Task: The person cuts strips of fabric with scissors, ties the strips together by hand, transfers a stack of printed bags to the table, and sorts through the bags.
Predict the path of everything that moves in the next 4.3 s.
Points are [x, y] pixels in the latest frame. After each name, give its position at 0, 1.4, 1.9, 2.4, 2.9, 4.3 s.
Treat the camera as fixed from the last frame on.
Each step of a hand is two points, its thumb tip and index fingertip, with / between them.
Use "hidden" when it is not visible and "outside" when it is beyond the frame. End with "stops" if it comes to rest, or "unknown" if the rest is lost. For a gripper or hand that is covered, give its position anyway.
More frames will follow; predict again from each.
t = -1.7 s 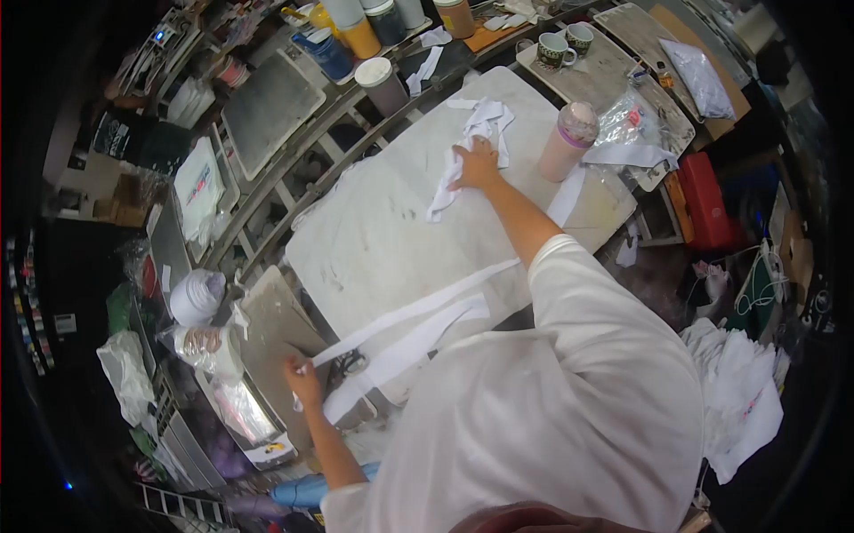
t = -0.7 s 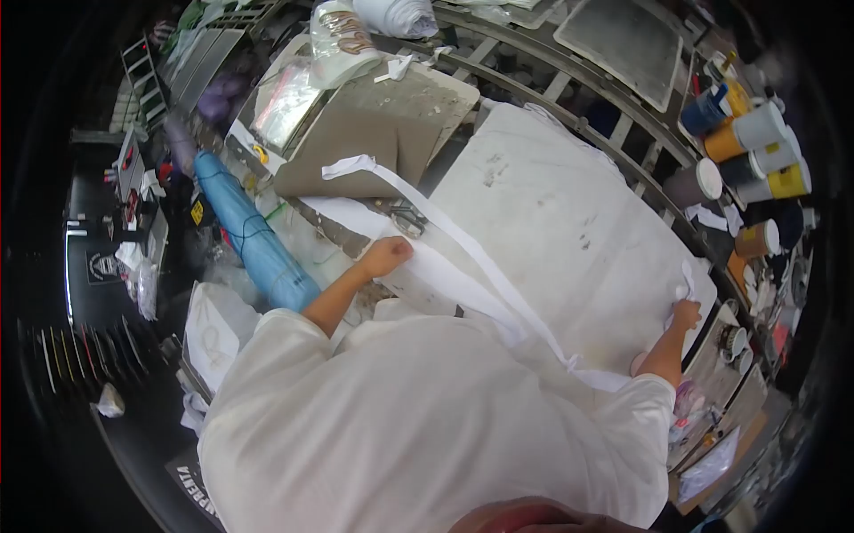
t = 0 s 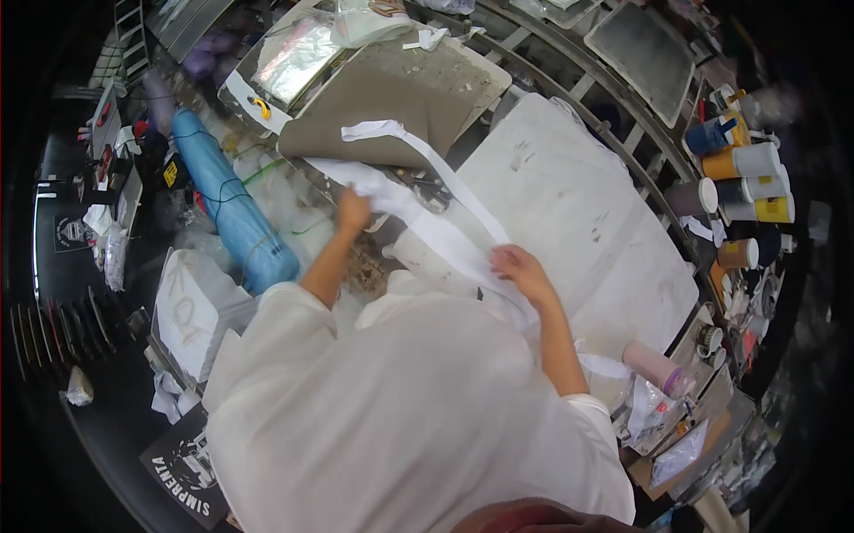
long knotted white fabric strip: [488, 224] [513, 252] [501, 234] [518, 261] [518, 262] [604, 297]
brown cardboard sheet: [367, 117] [367, 117] [374, 110] [377, 117] [374, 76] [372, 129]
left hand: [373, 197]/[362, 185] [419, 124]/[412, 115] [377, 132]/[376, 124] [361, 127]/[354, 95] [350, 57]/[348, 38] [550, 335]/[555, 325]
right hand: [497, 259]/[499, 245] [566, 332]/[570, 330] [416, 191]/[427, 168] [415, 148]/[425, 138] [404, 134]/[406, 132] [653, 361]/[675, 372]

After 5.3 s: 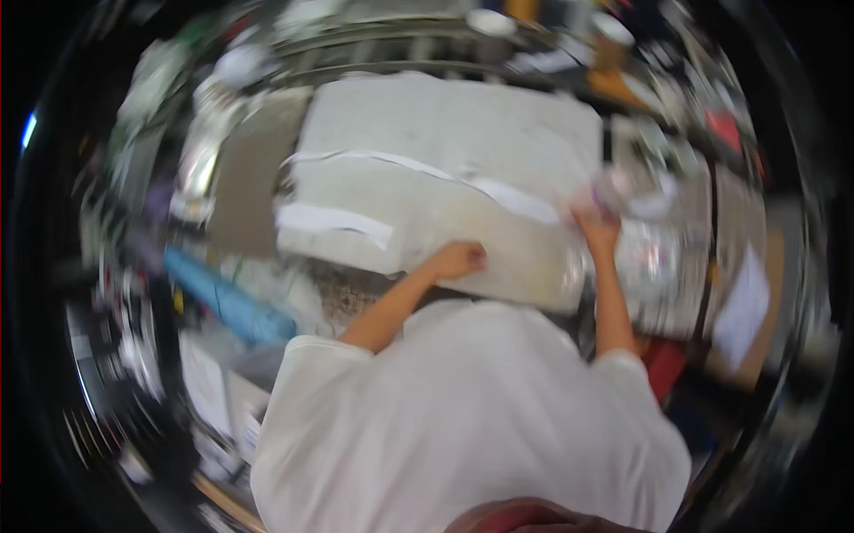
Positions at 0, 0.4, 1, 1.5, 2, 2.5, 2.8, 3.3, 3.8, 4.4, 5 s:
stack of white printed bags: outside outside outside [461, 527] [465, 521] [468, 525] [469, 525] outside outside outside outside
left hand: [484, 269]/[482, 259] [526, 319]/[514, 312] outside [526, 528]/[518, 511] [517, 523]/[500, 514] [523, 528]/[506, 516] [525, 529]/[506, 516] outside outside outside outside
right hand: [573, 210]/[597, 197] [586, 235]/[599, 216] [429, 488]/[428, 482] [400, 526]/[419, 519] [414, 520]/[435, 511] [413, 524]/[435, 515] [414, 526]/[436, 517] outside outside outside outside

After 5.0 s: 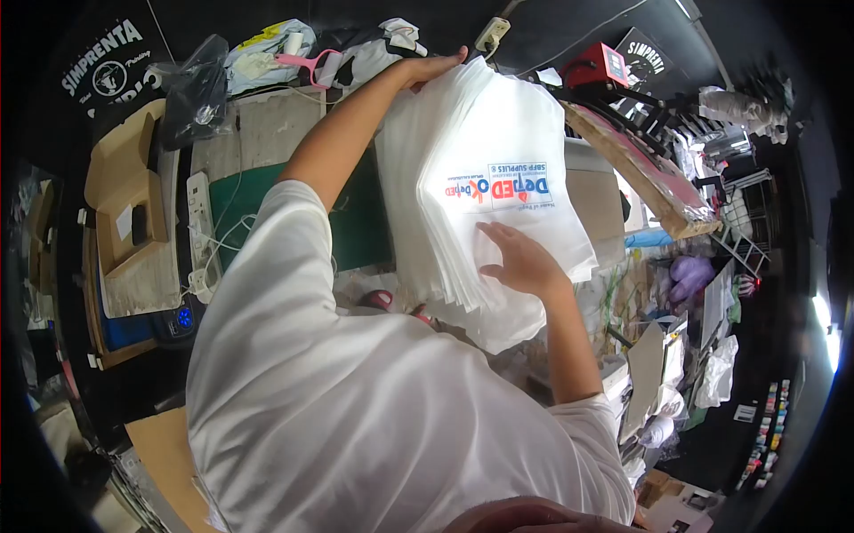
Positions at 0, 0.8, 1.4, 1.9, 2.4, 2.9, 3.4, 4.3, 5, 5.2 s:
stack of white printed bags: [496, 193] [492, 191] [496, 195] [511, 197] [542, 201] [659, 347] [643, 448] [630, 456] [596, 458] [597, 459]
left hand: [470, 48]/[456, 68] [429, 59]/[435, 85] [439, 174]/[416, 157] [437, 186]/[438, 188] [469, 175]/[481, 180] [707, 308]/[680, 290] [685, 402]/[667, 398] [647, 443]/[633, 442] [611, 453]/[608, 448] [627, 450]/[624, 446]
right hand: [485, 270]/[484, 224] [518, 128]/[517, 77] [535, 128]/[556, 87] [565, 217]/[551, 213] [593, 230]/[579, 222] [641, 380]/[630, 355] [611, 483]/[619, 459] [606, 458]/[593, 467] [579, 469]/[547, 475] [577, 488]/[557, 506]

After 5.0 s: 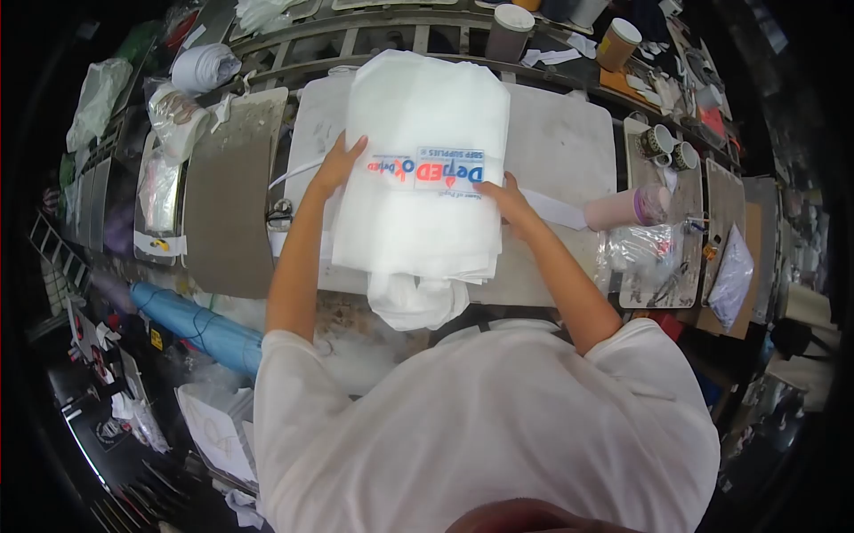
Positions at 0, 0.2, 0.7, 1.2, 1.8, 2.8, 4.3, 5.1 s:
left hand: [363, 139]/[349, 131] [339, 147]/[329, 144] [425, 287]/[425, 284] [414, 310]/[410, 301] [559, 429]/[536, 424] [562, 512]/[567, 518] [561, 514]/[559, 521] [558, 517]/[558, 515]
right hand: [477, 184]/[510, 179] [493, 137]/[534, 115] [408, 68]/[429, 68] [425, 78]/[428, 54] [471, 387]/[445, 373] [521, 504]/[497, 508] [516, 498]/[489, 502] [516, 497]/[490, 498]

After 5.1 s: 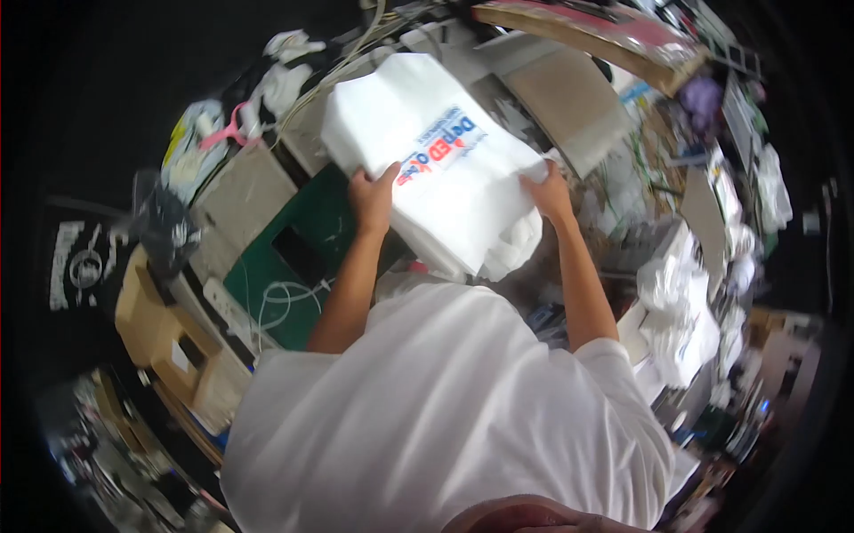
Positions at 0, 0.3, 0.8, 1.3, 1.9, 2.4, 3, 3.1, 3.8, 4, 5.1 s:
stack of white printed bags: [438, 160] [478, 151] [716, 213] [742, 319] [688, 334] [685, 330] stops
stack of white printed bags: hidden [349, 152] [349, 152] hidden hidden hidden [427, 170] [428, 171] [420, 189] [422, 189] [575, 227]
left hand: [393, 166]/[376, 165] [465, 137]/[451, 114] [735, 204]/[739, 169] [765, 297]/[762, 285] [695, 292]/[705, 275] [687, 281]/[690, 271] [392, 107]/[373, 68] [393, 104]/[376, 73] [380, 97]/[373, 113] [384, 97]/[379, 113] [626, 160]/[617, 153]
right hand: [522, 178]/[546, 162] [541, 180]/[553, 159] [687, 264]/[683, 233] [729, 350]/[729, 347] [684, 346]/[681, 348] [679, 353]/[662, 368] [519, 290]/[503, 284] [477, 298]/[468, 295] [429, 275]/[420, 279] [436, 286]/[427, 290] [565, 297]/[549, 285]

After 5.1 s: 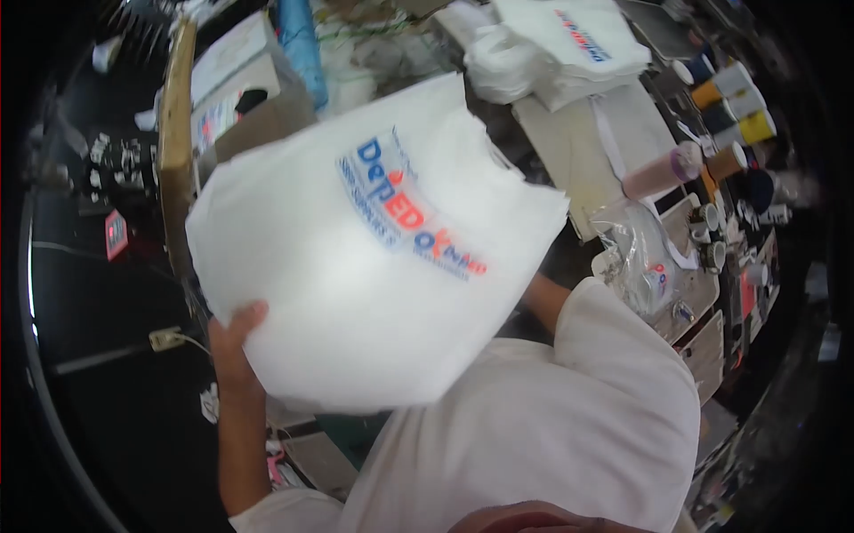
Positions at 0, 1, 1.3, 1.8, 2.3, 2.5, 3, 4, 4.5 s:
stack of white printed bags: [380, 240] [535, 57] [561, 31] [567, 23] [584, 41] [594, 50] [597, 39] outside outside

